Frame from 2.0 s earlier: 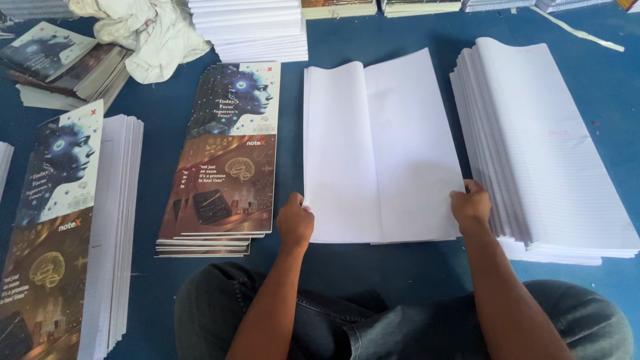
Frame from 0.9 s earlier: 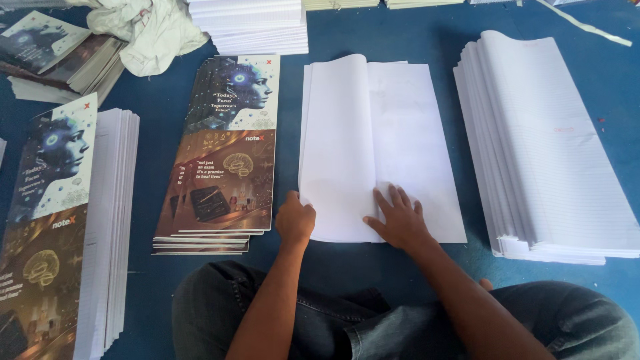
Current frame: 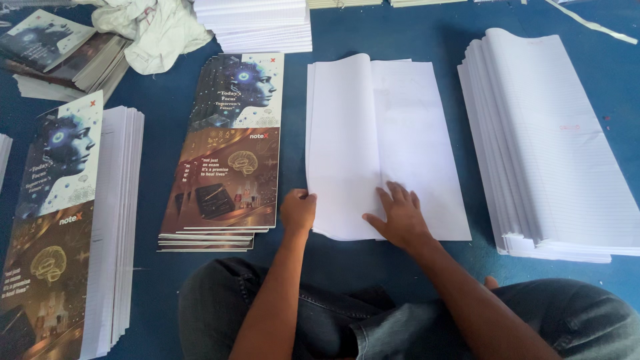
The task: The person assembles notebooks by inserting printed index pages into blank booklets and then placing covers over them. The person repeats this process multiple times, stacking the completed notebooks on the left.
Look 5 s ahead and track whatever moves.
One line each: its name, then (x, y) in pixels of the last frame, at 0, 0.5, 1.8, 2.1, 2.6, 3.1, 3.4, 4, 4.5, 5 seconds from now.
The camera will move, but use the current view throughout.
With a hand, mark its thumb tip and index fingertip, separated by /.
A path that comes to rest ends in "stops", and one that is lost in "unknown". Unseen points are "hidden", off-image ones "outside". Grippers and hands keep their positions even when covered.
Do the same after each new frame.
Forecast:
left hand: (314, 193)/(307, 191) (331, 191)/(330, 197) (331, 192)/(329, 199) (311, 184)/(308, 194) (327, 174)/(324, 187) (328, 198)/(324, 194) (330, 207)/(325, 205) stops
right hand: (366, 217)/(381, 188) (337, 227)/(341, 216) (347, 224)/(350, 210) (346, 221)/(349, 213) (344, 223)/(350, 227) (367, 202)/(370, 201) (432, 166)/(438, 165) (517, 171)/(534, 151) (511, 166)/(529, 150) (538, 157)/(574, 154)

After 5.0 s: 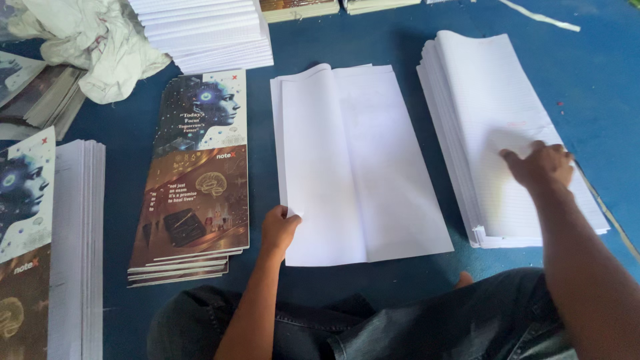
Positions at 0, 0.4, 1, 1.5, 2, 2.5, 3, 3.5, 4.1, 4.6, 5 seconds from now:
white printed index sheet: (355, 163) (355, 164) (353, 161) (354, 162) (349, 163) (345, 164) (371, 146) (385, 140) (382, 143) (376, 140) (373, 135)
folded ruled paper booklet: (511, 134) (503, 137) (501, 138) (498, 138) (443, 131) (407, 143) (410, 145) (424, 184) hidden hidden hidden
left hand: (299, 219)/(295, 216) (298, 217)/(294, 216) (297, 218)/(294, 217) (297, 215)/(296, 212) (300, 210)/(301, 202) (320, 196)/(318, 180) (393, 185)/(394, 172) (411, 197)/(413, 191) (346, 154)/(337, 147) (331, 149)/(325, 137) (328, 145)/(320, 131)
right hand: (500, 155)/(533, 149) (505, 159)/(560, 160) (525, 153)/(547, 155) (519, 141)/(532, 131) (467, 136)/(470, 122) (426, 148)/(428, 131) (414, 150)/(414, 137) (414, 153)/(411, 138) (411, 133)/(411, 130) (408, 132)/(400, 130) (409, 131)/(396, 125)

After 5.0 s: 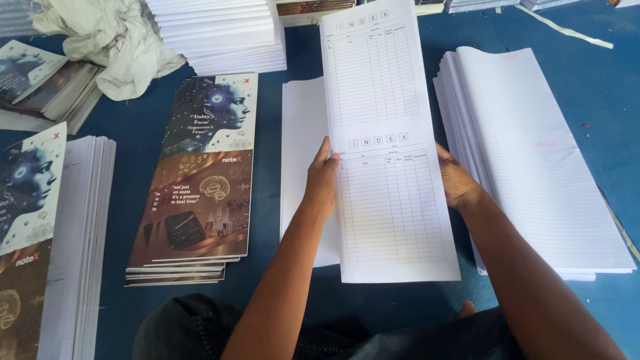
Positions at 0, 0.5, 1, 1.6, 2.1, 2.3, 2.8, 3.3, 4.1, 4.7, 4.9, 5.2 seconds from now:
white printed index sheet: (385, 146) (384, 146) (382, 146) (382, 145) (382, 146) (381, 146) (380, 148) (381, 151) (378, 165) (393, 173) stops
left hand: (338, 155)/(331, 139) (335, 156)/(329, 139) (335, 154)/(327, 139) (332, 153)/(330, 140) (331, 147)/(342, 150) (345, 148)/(349, 149) (347, 146)/(350, 144) (345, 150)/(350, 147) (346, 157)/(347, 157) (358, 192)/(360, 193) (355, 196)/(352, 195) (355, 197)/(353, 196)
right hand: (423, 145)/(410, 137) (422, 146)/(410, 136) (419, 147)/(410, 138) (417, 150)/(409, 140) (416, 151)/(413, 138) (415, 150)/(408, 139) (411, 157)/(397, 152) (433, 139)/(400, 147) (395, 167)/(399, 158) (409, 173)/(413, 177) (408, 179)/(410, 188) (404, 183)/(411, 189)

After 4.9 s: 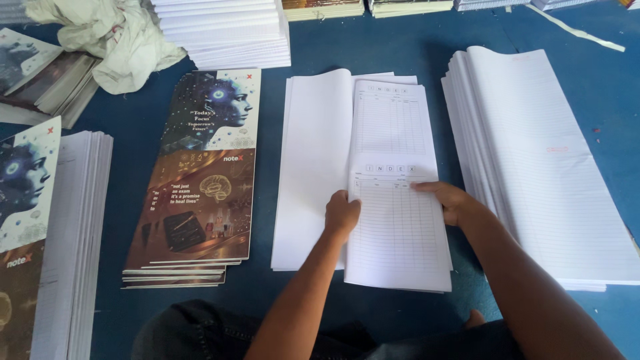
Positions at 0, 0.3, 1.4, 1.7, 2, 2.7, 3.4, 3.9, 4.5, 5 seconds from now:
left hand: (357, 201)/(353, 199) (357, 202)/(354, 201) (354, 202)/(355, 203) (355, 193)/(356, 201) (364, 193)/(359, 201) (359, 197)/(352, 209) (257, 197)/(252, 198) (261, 206)/(223, 186) (259, 207)/(232, 191) (257, 200)/(249, 200)
right hand: (412, 185)/(413, 193) (408, 189)/(415, 195) (407, 180)/(414, 186) (407, 188)/(413, 197) (408, 184)/(415, 178) (405, 192)/(410, 185) (405, 194)/(409, 188) stops

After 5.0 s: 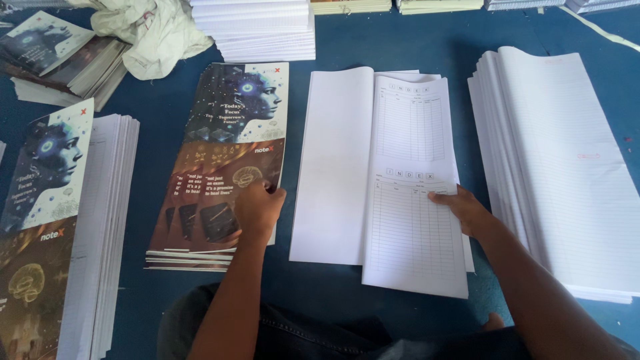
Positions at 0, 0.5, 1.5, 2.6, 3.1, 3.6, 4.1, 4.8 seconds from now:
white printed index sheet: (413, 182) (411, 183) (435, 169) (439, 163) (445, 163) (445, 160) hidden hidden
printed noteX notebook cover: (241, 149) (279, 151) (337, 162) (387, 162) (389, 163) (384, 156) (392, 159) (398, 155)
left hand: (281, 192)/(273, 192) (313, 181)/(306, 182) (373, 201)/(369, 202) (426, 209)/(422, 207) (359, 189)/(350, 172) (337, 185)/(332, 167) (341, 183)/(339, 166) (348, 181)/(344, 163)
right hand: (428, 195)/(431, 189) (427, 196)/(428, 190) (454, 179)/(460, 168) (429, 180)/(431, 170) (432, 181)/(431, 170) (429, 180)/(426, 168) (426, 183)/(424, 165) (430, 186)/(426, 167)

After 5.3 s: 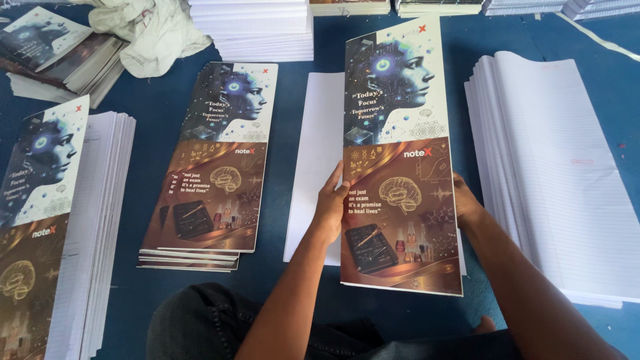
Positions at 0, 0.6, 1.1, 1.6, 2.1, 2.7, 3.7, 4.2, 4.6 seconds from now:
printed noteX notebook cover: (398, 150) (401, 148) (396, 149) (388, 165) (385, 167) (385, 170) (336, 155) (234, 136) (93, 151)
left hand: (346, 182)/(342, 164) (358, 180)/(345, 159) (362, 186)/(340, 160) (357, 196)/(339, 169) (355, 195)/(341, 166) (355, 197)/(338, 170) (304, 178)/(302, 162) (200, 165)/(199, 149) (62, 190)/(63, 169)
right hand: (424, 182)/(421, 174) (432, 180)/(425, 177) (418, 188)/(415, 172) (418, 191)/(412, 181) (414, 197)/(416, 185) (405, 206)/(405, 214) (373, 195)/(371, 191) (279, 179)/(279, 174) (149, 196)/(155, 186)

